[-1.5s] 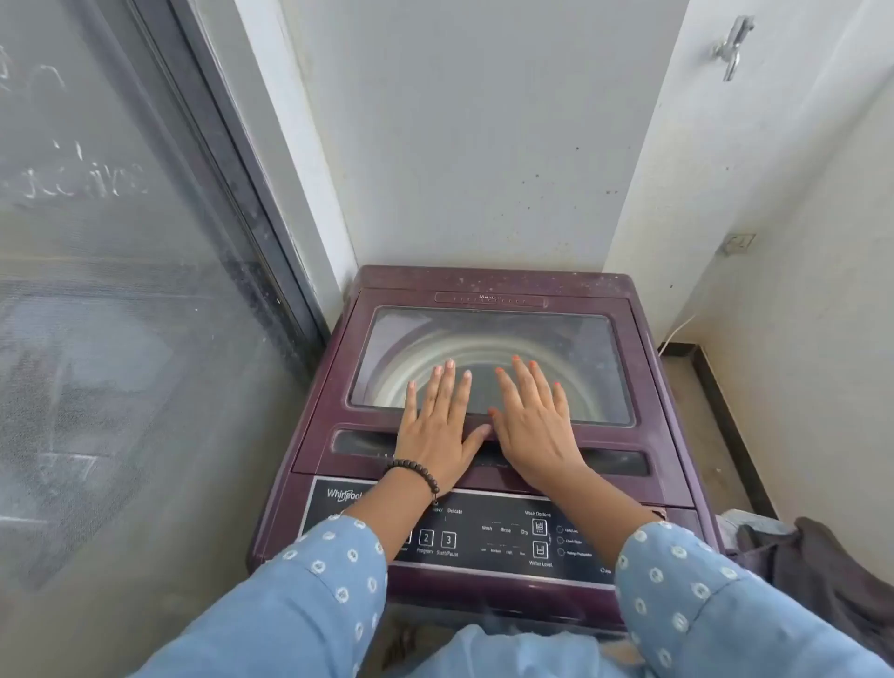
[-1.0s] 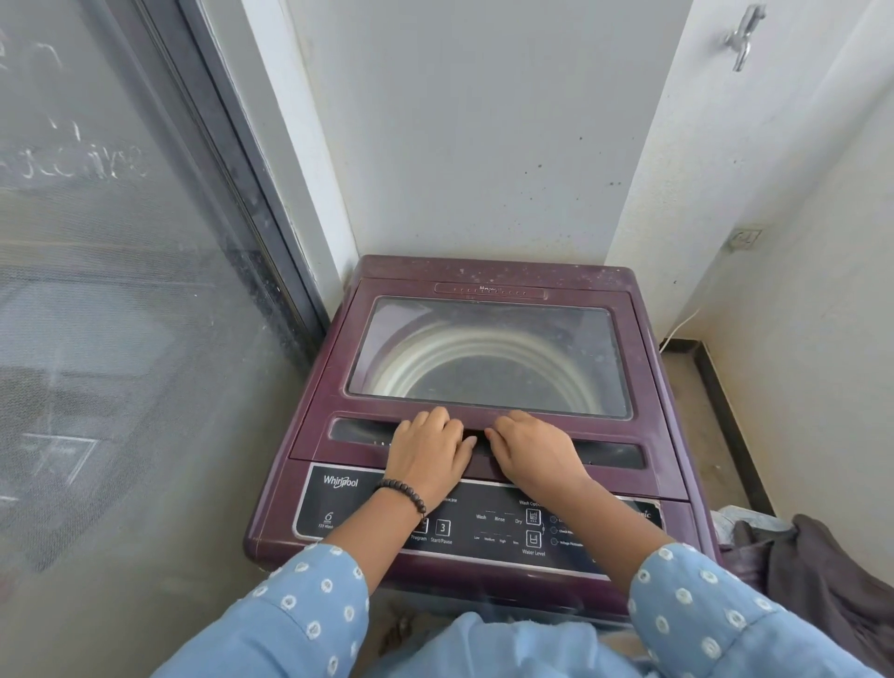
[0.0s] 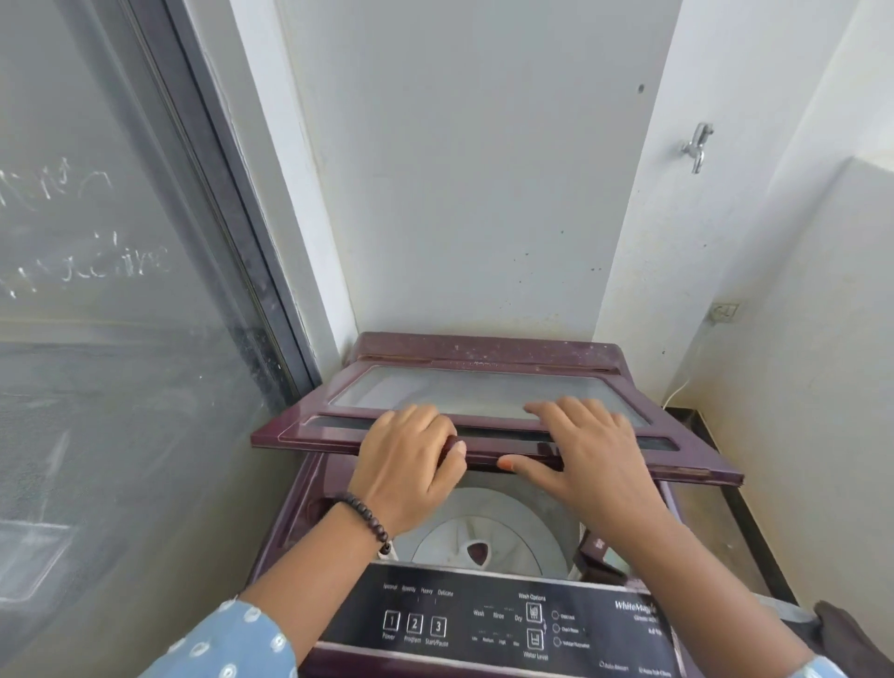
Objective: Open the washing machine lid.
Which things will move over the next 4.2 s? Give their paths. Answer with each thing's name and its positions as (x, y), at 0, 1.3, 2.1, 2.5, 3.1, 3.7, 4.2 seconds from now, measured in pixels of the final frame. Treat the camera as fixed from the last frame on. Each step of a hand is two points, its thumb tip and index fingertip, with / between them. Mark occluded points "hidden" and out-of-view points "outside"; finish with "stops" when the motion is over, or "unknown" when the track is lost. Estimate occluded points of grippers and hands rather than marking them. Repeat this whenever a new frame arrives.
maroon washing machine lid with glass window: (492, 408) (501, 276) (499, 265) (497, 263) (495, 262) (491, 275) (491, 275)
left hand: (458, 435)/(445, 446) (482, 230)/(469, 212) (487, 217)/(472, 164) (486, 216)/(474, 164) (489, 221)/(472, 166) (490, 317)/(470, 271) (483, 414)/(456, 378)
right hand: (502, 451)/(527, 415) (530, 232)/(543, 215) (534, 207)/(540, 170) (526, 203)/(538, 166) (521, 212)/(537, 167) (503, 310)/(521, 264) (494, 422)/(514, 386)

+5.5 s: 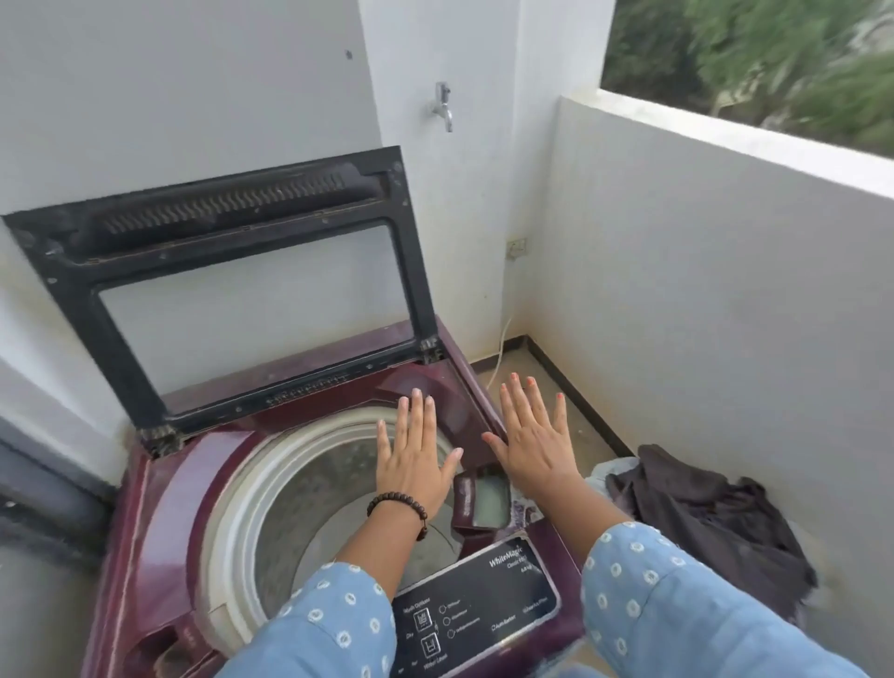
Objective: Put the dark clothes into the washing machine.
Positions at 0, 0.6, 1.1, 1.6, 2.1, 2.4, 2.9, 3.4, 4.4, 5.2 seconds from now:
dark brown cloth: (712, 524) (712, 524) (712, 524) (712, 524) (712, 524) (712, 520) (706, 507) (722, 470) (799, 430) (757, 391)
left hand: (459, 445)/(425, 395) (619, 452)/(599, 388) (685, 452)/(665, 403) (681, 481)/(655, 445) (679, 495)/(650, 468) (669, 499)/(644, 471) (672, 432)/(620, 446) (717, 441)/(726, 426) (770, 369)/(778, 373) (722, 292)/(733, 299)
right hand: (487, 430)/(504, 383) (625, 473)/(653, 442) (682, 471)/(704, 447) (685, 496)/(695, 478) (657, 495)/(657, 490) (664, 492)/(660, 497) (706, 480)/(702, 471) (776, 418)/(750, 436) (875, 331)/(852, 324) (830, 322)/(827, 316)

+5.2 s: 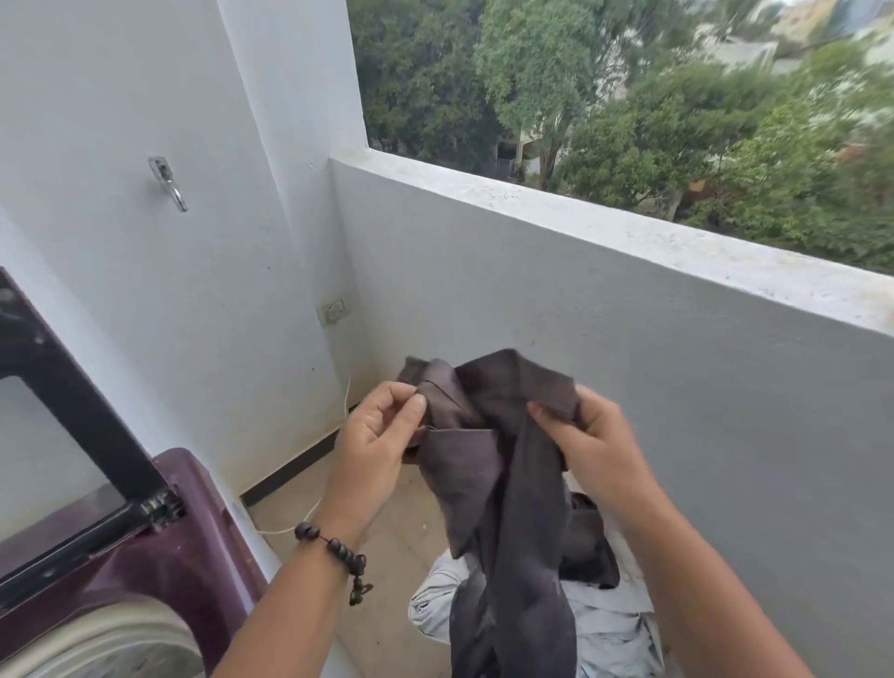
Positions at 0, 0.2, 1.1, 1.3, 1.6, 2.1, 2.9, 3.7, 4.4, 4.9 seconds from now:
dark brown cloth: (503, 482) (494, 448) (537, 545) (538, 547) (544, 556) (535, 557) (521, 596) (600, 557) (653, 507) (657, 533)
left hand: (420, 399)/(430, 408) (342, 380)/(356, 388) (506, 475)/(499, 458) (516, 484)/(506, 473) (550, 502)/(541, 485) (518, 487)/(517, 501) (525, 426)/(532, 439) (556, 454)/(554, 469) (610, 491)/(611, 471) (673, 382)/(682, 392)
right hand: (530, 407)/(521, 407) (637, 360)/(628, 347) (605, 386)/(601, 381) (604, 391)/(600, 382) (614, 396)/(605, 385) (593, 401)/(581, 371) (529, 462)/(527, 462) (743, 362)/(735, 376) (800, 336)/(786, 338) (716, 415)/(701, 350)

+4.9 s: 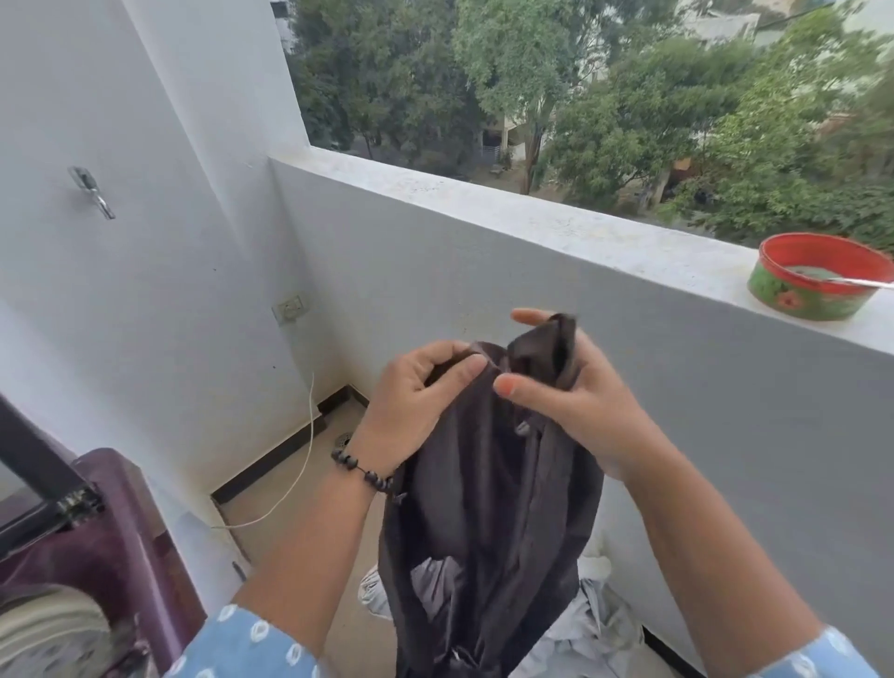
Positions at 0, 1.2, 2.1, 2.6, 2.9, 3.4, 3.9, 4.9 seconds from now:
dark brown cloth: (496, 496) (501, 515) (517, 490) (515, 500) (499, 485) (495, 469) (514, 500) (521, 448)
left hand: (483, 358)/(494, 366) (517, 359)/(509, 353) (556, 353)/(520, 318) (530, 376)/(521, 335) (486, 341)/(488, 326) (434, 318)/(435, 301) (504, 471)/(524, 334) (430, 386)/(420, 383)
right hand: (500, 385)/(506, 328) (488, 409)/(477, 370) (511, 362)/(505, 339) (486, 381)/(535, 274) (469, 452)/(507, 329) (484, 433)/(479, 427) (501, 433)/(488, 424) (522, 349)/(538, 356)

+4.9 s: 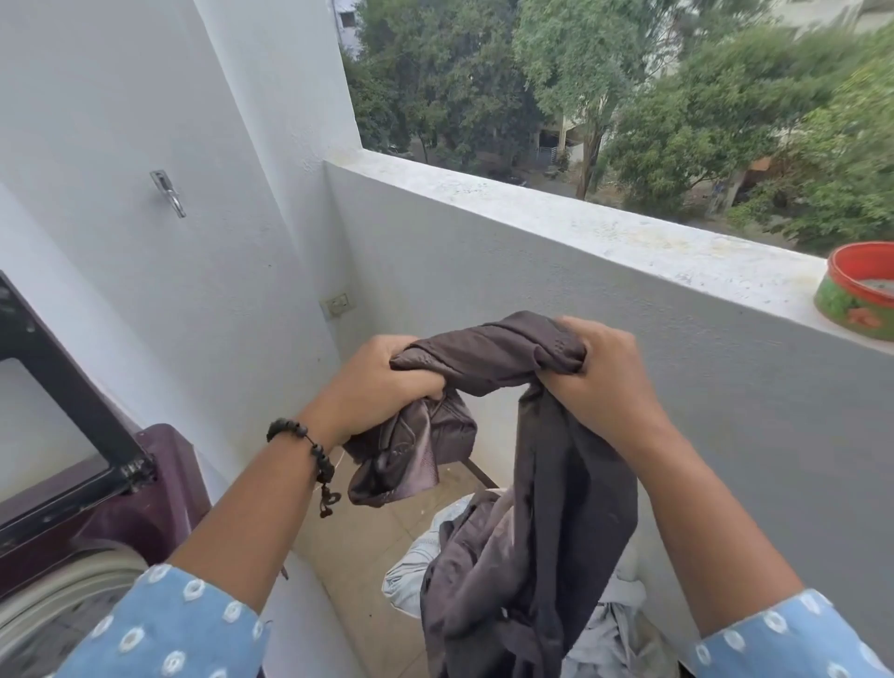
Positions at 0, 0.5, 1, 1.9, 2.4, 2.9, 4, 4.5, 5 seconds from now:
dark brown cloth: (531, 461) (440, 433) (366, 441) (331, 470) (327, 463) (345, 525) (299, 450) (328, 429) (339, 447)
left hand: (442, 391)/(435, 387) (375, 280)/(398, 287) (315, 351)/(351, 340) (294, 391)/(298, 348) (259, 425)/(265, 333) (336, 483)/(353, 366) (264, 380)/(260, 356) (275, 386)/(281, 350) (250, 432)/(254, 317)
right hand: (540, 360)/(557, 368) (414, 426)/(442, 341) (379, 401)/(380, 358) (325, 480)/(388, 342) (339, 446)/(347, 390) (347, 455)/(329, 411) (317, 433)/(387, 326) (344, 426)/(350, 382) (361, 439)/(359, 375)

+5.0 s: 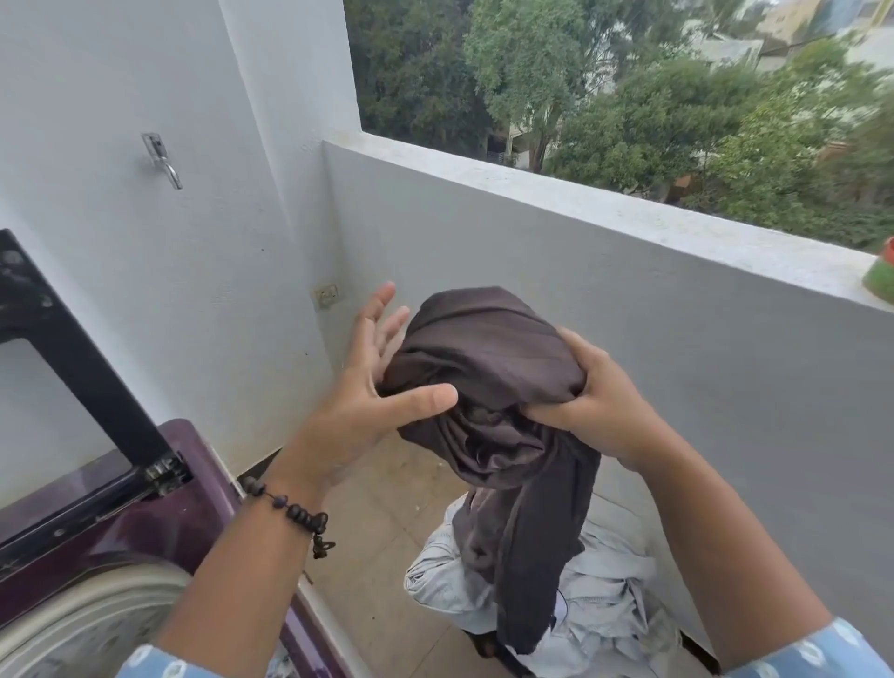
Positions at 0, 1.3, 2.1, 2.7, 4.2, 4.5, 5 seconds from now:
dark brown cloth: (496, 419) (502, 413) (592, 413) (603, 361) (619, 344) (624, 349) (661, 354)
left hand: (459, 397)/(402, 280) (447, 319)/(424, 273) (565, 360)/(558, 291) (526, 249)/(510, 236) (581, 281)/(552, 246) (691, 333)/(554, 210) (652, 328)/(630, 232)
right hand: (523, 410)/(513, 344) (519, 362)/(528, 307) (584, 356)/(563, 253) (663, 361)/(589, 308) (634, 337)/(611, 287) (653, 328)/(626, 252) (678, 352)/(643, 221)

